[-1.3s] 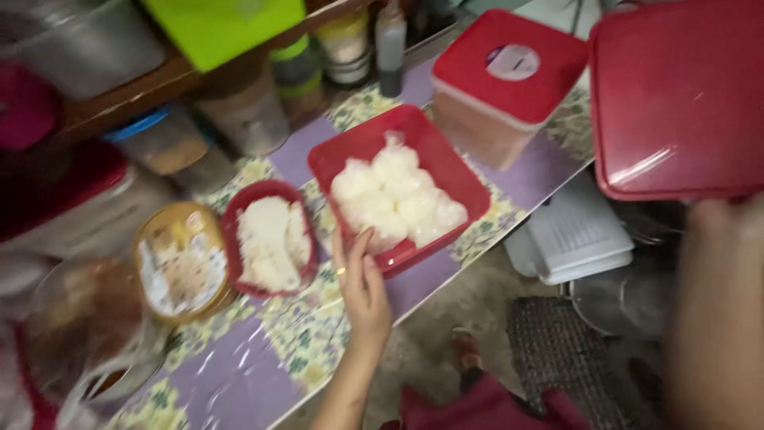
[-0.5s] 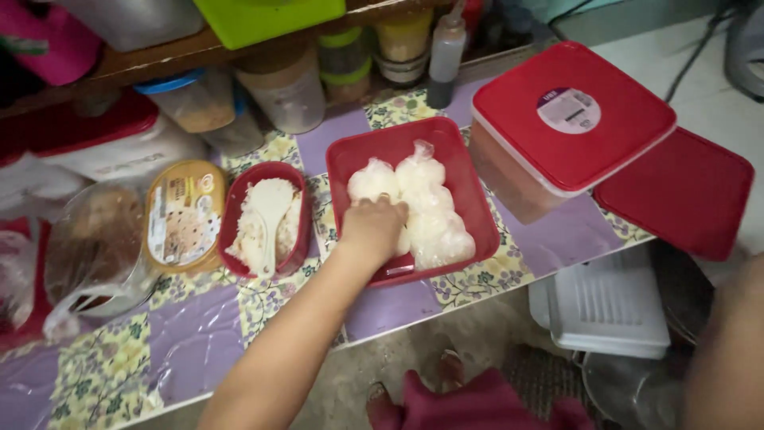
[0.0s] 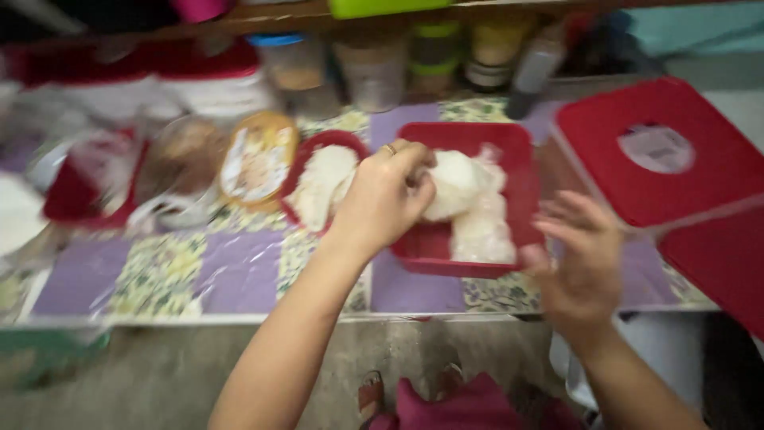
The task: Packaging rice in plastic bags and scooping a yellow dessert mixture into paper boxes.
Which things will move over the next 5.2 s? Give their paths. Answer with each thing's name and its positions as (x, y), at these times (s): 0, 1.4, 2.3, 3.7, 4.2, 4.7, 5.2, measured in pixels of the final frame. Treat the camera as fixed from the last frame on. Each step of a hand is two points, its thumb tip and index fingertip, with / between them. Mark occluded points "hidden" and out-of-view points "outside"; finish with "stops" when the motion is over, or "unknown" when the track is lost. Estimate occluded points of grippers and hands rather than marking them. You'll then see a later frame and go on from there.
clear plastic rice bag: (451, 185) (92, 301) (34, 215) (37, 258) (47, 265) (52, 261) (18, 253)
left hand: (425, 178)/(429, 164) outside outside (24, 261)/(30, 236) (33, 262)/(45, 245) (35, 255)/(37, 250) (6, 233)/(10, 229)
right hand: (528, 248)/(546, 220) (75, 316)/(74, 283) outside/(31, 197) (68, 231)/(82, 225) (36, 263)/(72, 241) (59, 248)/(74, 246) (33, 243)/(42, 239)

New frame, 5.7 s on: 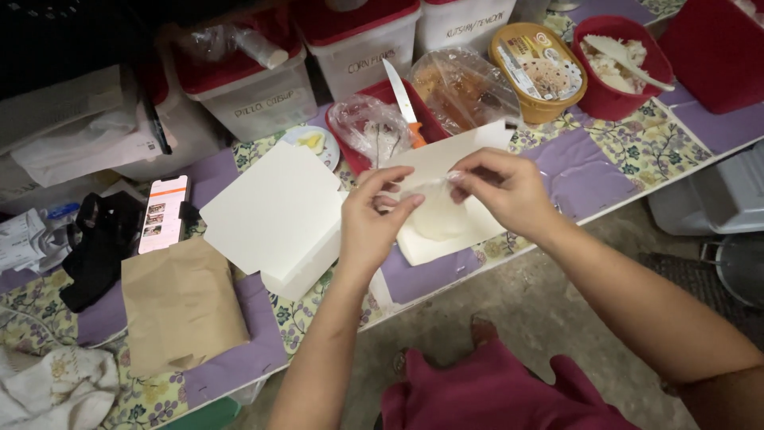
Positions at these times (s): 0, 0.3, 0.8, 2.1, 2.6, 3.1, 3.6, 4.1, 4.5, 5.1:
clear plastic rice bag: (436, 209) (450, 196) (528, 158) (559, 149) (548, 138) stops
clear plastic rice bag: hidden hidden hidden hidden outside (747, 19) (693, 89) outside outside outside
left hand: (421, 201)/(410, 172) (436, 224)/(416, 178) (420, 215)/(424, 178) (582, 166)/(565, 129) (668, 132)/(669, 102) (660, 132)/(667, 107) (740, 158)/(682, 87) outside outside outside
right hand: (460, 179)/(454, 176) (486, 162)/(481, 157) (553, 138)/(540, 127) (594, 151)/(601, 105) outside (759, 1)/(756, 1) (757, 44)/(754, 48) outside outside outside

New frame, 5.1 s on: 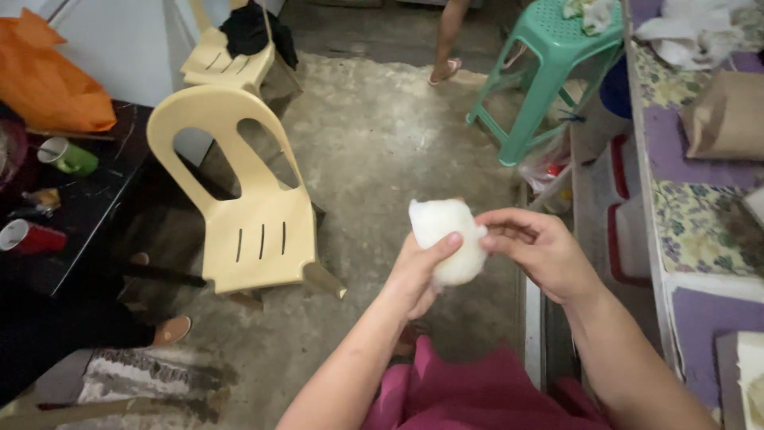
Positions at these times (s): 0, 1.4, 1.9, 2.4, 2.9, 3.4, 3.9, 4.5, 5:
clear plastic rice bag: (448, 239) (577, 254) (649, 290) (737, 305) outside outside outside outside outside
left hand: (459, 237)/(461, 210) (576, 269)/(605, 238) (679, 294)/(674, 286) outside outside outside outside outside outside
right hand: (491, 239)/(479, 223) (589, 265)/(593, 249) (704, 295)/(720, 276) outside outside outside outside outside outside

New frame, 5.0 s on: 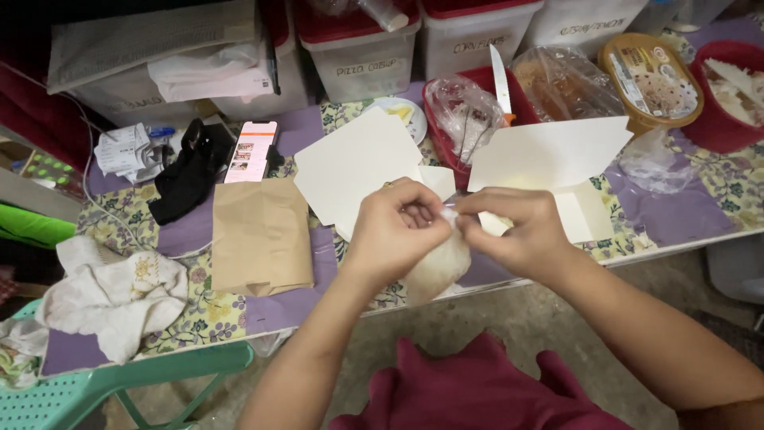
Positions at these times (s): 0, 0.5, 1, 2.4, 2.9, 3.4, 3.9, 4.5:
clear plastic rice bag: (438, 263) (443, 249) (400, 181) (394, 204) (395, 204) (392, 207) (392, 204) (386, 216)
left hand: (444, 222)/(438, 216) (435, 204)/(429, 200) (401, 212)/(387, 161) (402, 232)/(377, 177) (397, 236)/(383, 173) (378, 217)/(366, 189) (362, 197)/(354, 201) (368, 197)/(357, 188)
right hand: (465, 224)/(460, 209) (458, 209)/(458, 198) (448, 108)/(439, 105) (411, 211)/(405, 202) (401, 215)/(403, 192) (410, 203)/(404, 185) (429, 181)/(423, 177) (394, 199)/(393, 194)

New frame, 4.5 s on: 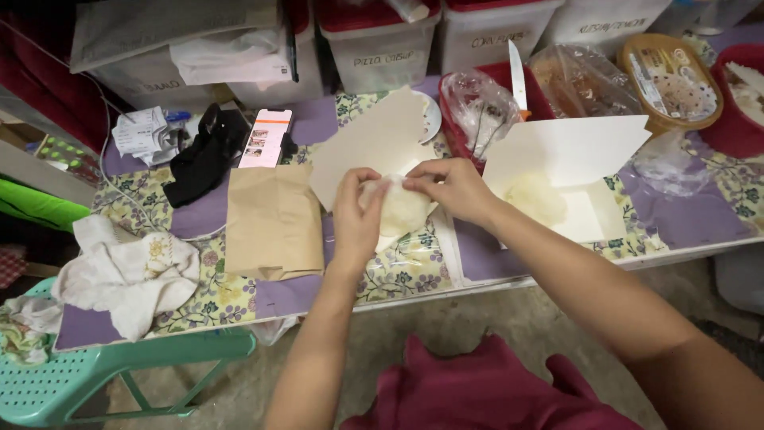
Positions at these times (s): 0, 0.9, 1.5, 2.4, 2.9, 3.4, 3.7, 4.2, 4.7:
clear plastic rice bag: (400, 205) (406, 197) (396, 198) (399, 192) (393, 194) (397, 189) (398, 189) (406, 186) (407, 196)
white paper box: (376, 161) (376, 161) (376, 161) (376, 161) (367, 154) (382, 162) (393, 156) stops
left hand: (384, 186)/(373, 176) (377, 192)/(376, 191) (394, 201)/(362, 169) (386, 187)/(380, 184) (401, 226)/(367, 185) (414, 226)/(356, 180) (415, 237)/(350, 178) stops
right hand: (409, 189)/(408, 184) (420, 178)/(416, 161) (422, 169)/(415, 169) (397, 182)/(389, 142) (393, 165)/(395, 158) (405, 161)/(407, 156) (410, 147)/(412, 147) (425, 133)/(424, 133) (428, 205)/(417, 190)

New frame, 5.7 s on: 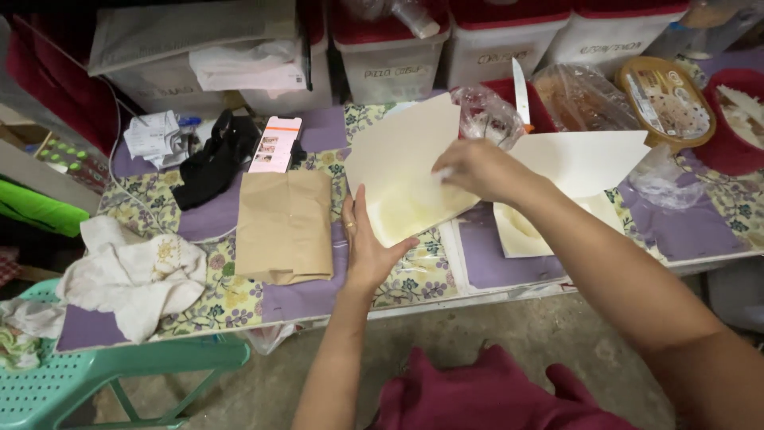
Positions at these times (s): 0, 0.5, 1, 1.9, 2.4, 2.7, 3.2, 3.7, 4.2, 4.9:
clear plastic rice bag: (427, 191) (434, 183) (433, 183) (428, 202) (422, 207) (402, 216) (420, 202) (439, 180) (435, 188) (429, 205)
left hand: (416, 243)/(358, 186) (417, 243)/(359, 186) (417, 243)/(361, 185) (416, 243)/(361, 186) (417, 243)/(362, 186) (419, 243)/(363, 188) (420, 242)/(364, 184) (416, 199)/(404, 172) (406, 180)/(405, 175) (445, 159)/(430, 160)
right hand: (447, 184)/(436, 170) (459, 180)/(424, 151) (456, 173)/(443, 167) (444, 203)/(427, 190) (440, 210)/(422, 199) (422, 216)/(401, 203) (431, 199)/(420, 177) (441, 184)/(441, 171) (460, 181)/(458, 175) (443, 196)/(440, 191)

